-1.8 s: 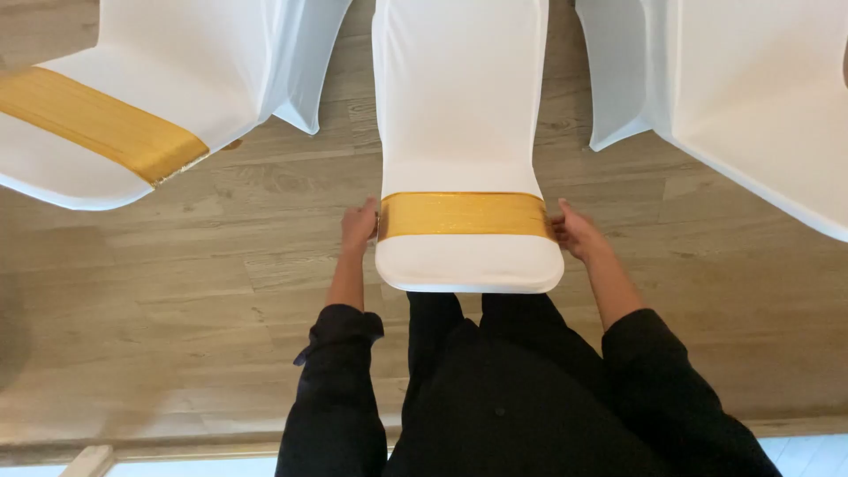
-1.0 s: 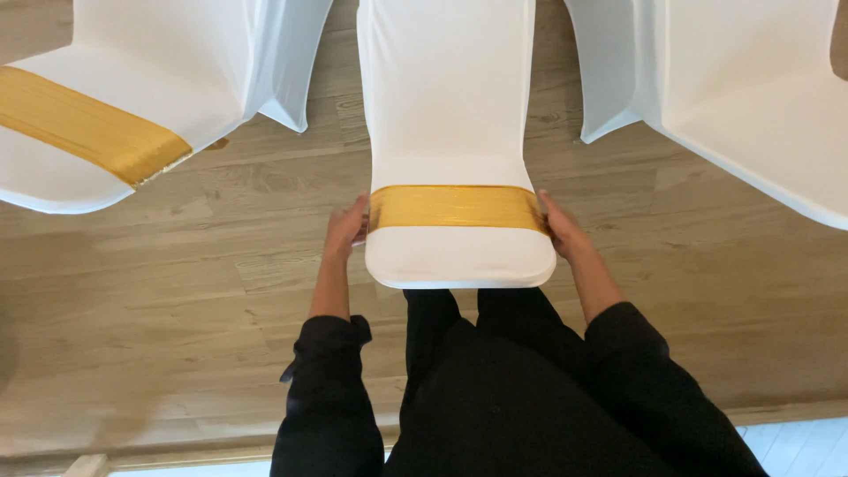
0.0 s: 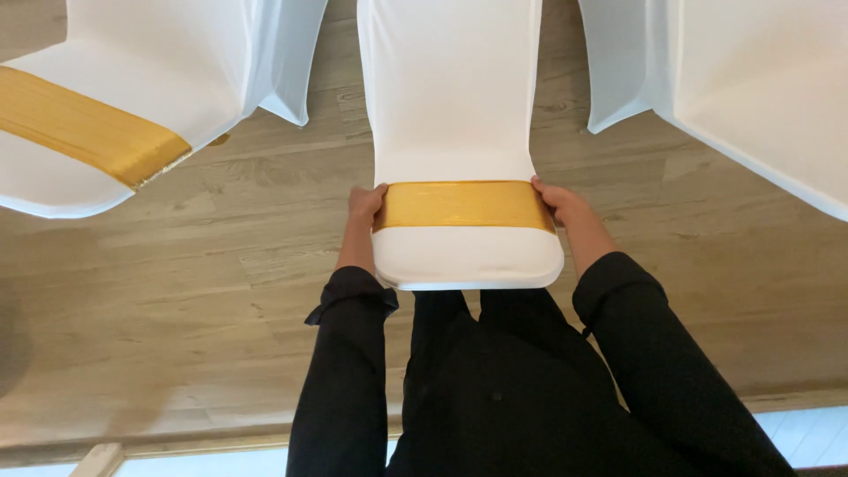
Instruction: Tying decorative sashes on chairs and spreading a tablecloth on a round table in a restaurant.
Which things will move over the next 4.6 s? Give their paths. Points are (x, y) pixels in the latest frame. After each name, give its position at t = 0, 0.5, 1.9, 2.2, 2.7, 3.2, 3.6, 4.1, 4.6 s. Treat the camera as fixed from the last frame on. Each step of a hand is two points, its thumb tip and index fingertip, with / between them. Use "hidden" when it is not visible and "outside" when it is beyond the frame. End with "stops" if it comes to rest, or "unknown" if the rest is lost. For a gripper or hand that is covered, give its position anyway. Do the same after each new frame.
gold satin chair sash with bow: (462, 204) (461, 202) (444, 212) (444, 212) (444, 212) (436, 252) (437, 254) (440, 253) (439, 212)
left hand: (388, 183)/(367, 191) (379, 214)/(376, 220) (390, 366)/(369, 370) (397, 403)/(390, 414) (346, 211)/(357, 204) (369, 249)/(379, 221) (380, 253)/(376, 221) (390, 259)/(366, 214) (403, 211)/(373, 192)
right hand: (534, 174)/(528, 197) (541, 193)/(524, 210) (483, 355)/(485, 350) (497, 404)/(498, 411) (566, 200)/(552, 199) (559, 238)/(559, 206) (549, 248)/(554, 204) (564, 254)/(584, 193) (521, 185)/(552, 169)

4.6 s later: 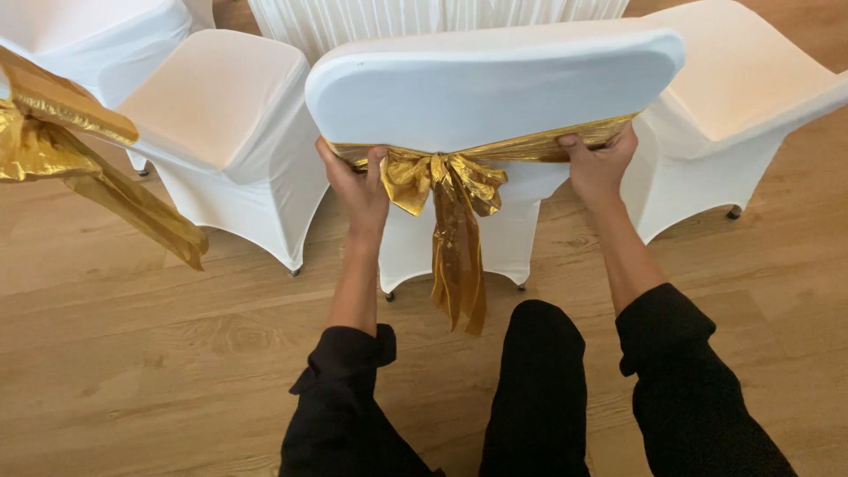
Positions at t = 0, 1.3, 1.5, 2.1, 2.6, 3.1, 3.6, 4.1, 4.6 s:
gold satin chair sash with bow: (441, 170) (452, 167) (464, 170) stops
left hand: (383, 149)/(341, 127) (405, 157)/(338, 109) (420, 144)/(319, 118) (364, 152)/(346, 126) (367, 149)/(353, 113) (402, 148)/(338, 119) (334, 155)/(316, 119) (355, 159)/(311, 113) (346, 166)/(316, 119)
right hand: (557, 137)/(593, 103) (550, 145)/(589, 106) (568, 147)/(582, 85) (566, 141)/(588, 101) (566, 138)/(597, 99) (572, 143)/(576, 106) (645, 103)/(615, 78) (648, 80)/(646, 66) (633, 108)/(638, 88)

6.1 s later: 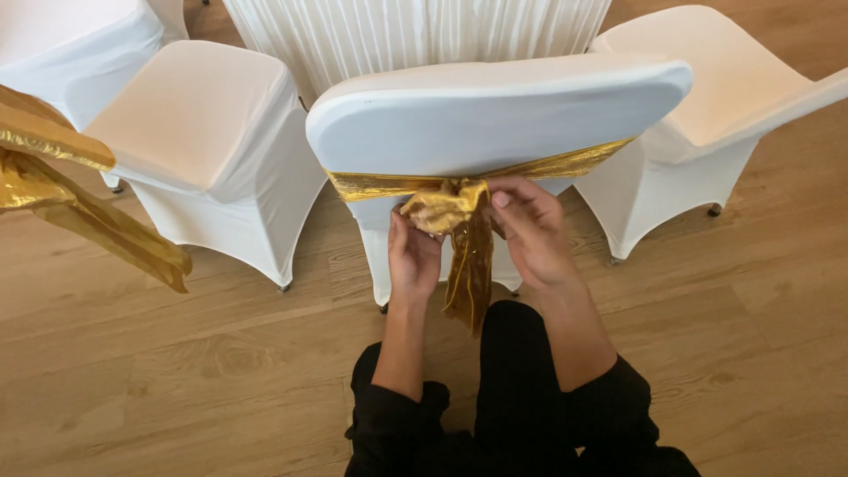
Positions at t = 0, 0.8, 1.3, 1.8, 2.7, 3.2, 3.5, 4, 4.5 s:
left hand: (393, 209)/(410, 204) (521, 249)/(487, 218) (463, 245)/(474, 256) (462, 268)/(444, 255) (469, 259)/(459, 255) (454, 257)/(441, 260) (431, 250)/(432, 262) (432, 254)/(434, 258) (417, 255)/(420, 253)
right hand: (492, 192)/(480, 184) (517, 203)/(522, 202) (523, 157)/(524, 155) (582, 183)/(571, 178) (460, 269)/(461, 248) (466, 258)/(470, 243) (483, 248)/(488, 244) (485, 263)/(497, 255) (491, 253)/(503, 250)

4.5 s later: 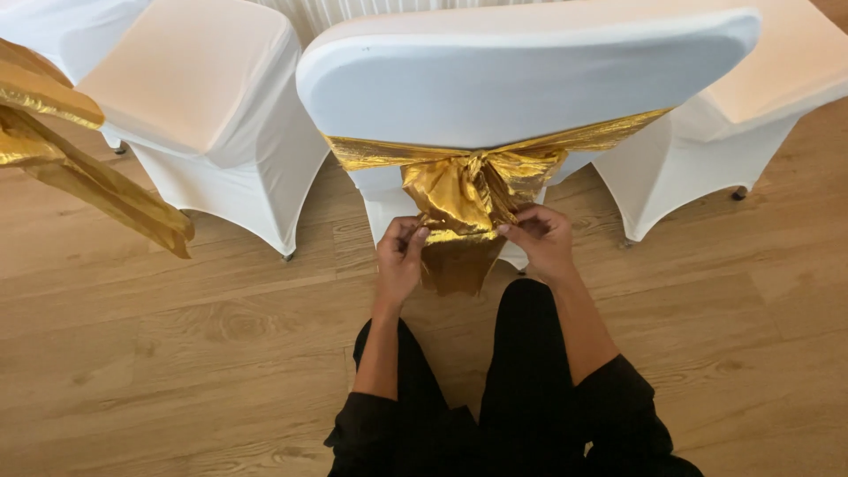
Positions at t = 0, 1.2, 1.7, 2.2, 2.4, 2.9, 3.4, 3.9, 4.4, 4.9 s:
left hand: (423, 228)/(425, 226) (453, 272)/(436, 263) (425, 270)/(419, 271) (371, 199)/(386, 178) (397, 180)/(409, 181) (403, 176)/(411, 182) (384, 230)/(383, 237) (541, 186)/(569, 129) (325, 172)/(319, 158) (322, 190)/(308, 128)
right hand: (500, 230)/(513, 226) (483, 277)/(497, 272) (493, 272)/(499, 272) (490, 237)/(497, 220) (483, 206)/(482, 215) (515, 182)/(513, 194) (520, 217)/(527, 192) (508, 217)/(525, 204) (658, 183)/(651, 163) (667, 144)/(662, 89)

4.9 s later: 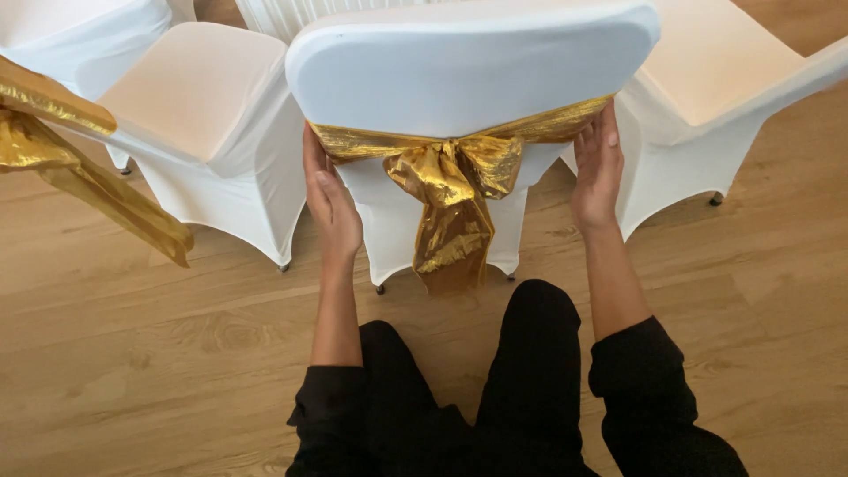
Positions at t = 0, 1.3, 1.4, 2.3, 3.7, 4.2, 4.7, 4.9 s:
gold satin chair sash with bow: (450, 163) (460, 238) (460, 238) (460, 238) (480, 248) (478, 230) (471, 199) (469, 166)
left hand: (316, 169)/(304, 118) (284, 240)/(287, 214) (289, 324)/(278, 310) (277, 208)/(284, 235) (352, 170)/(325, 225) (355, 162)/(326, 215) (330, 166)/(331, 204) (336, 140)/(332, 183)
right hand: (614, 125)/(610, 83) (600, 178)/(591, 161) (602, 254)/(587, 241) (713, 130)/(693, 159) (568, 173)/(594, 208) (565, 152)/(566, 194) (622, 138)/(625, 181) (616, 114)/(629, 157)

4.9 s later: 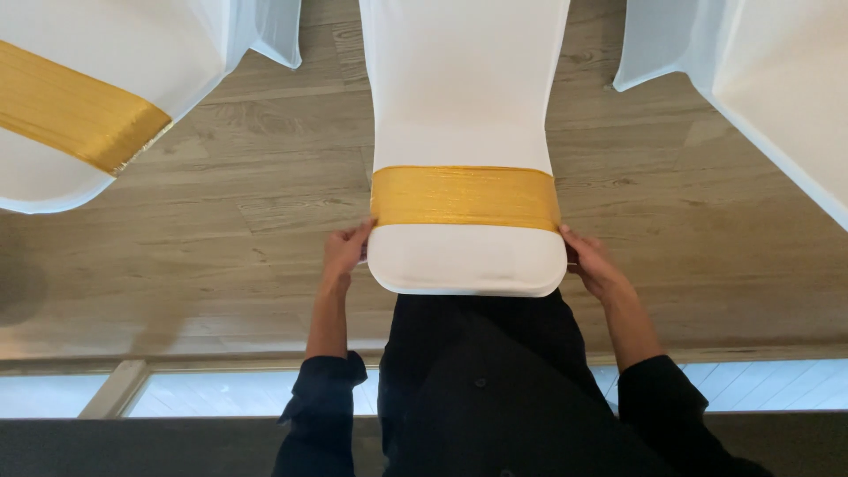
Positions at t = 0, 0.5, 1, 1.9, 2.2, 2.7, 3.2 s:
left hand: (376, 219)/(375, 235) (376, 222)/(373, 238) (383, 173)/(365, 190) (374, 166)/(362, 183) (374, 171)/(376, 194) (376, 223)/(377, 232) (356, 230)/(355, 216)
right hand: (559, 224)/(552, 242) (556, 226)/(552, 240) (544, 210)/(549, 229) (550, 168)/(556, 186) (554, 168)/(556, 180) (560, 222)/(554, 236) (557, 245)/(569, 232)

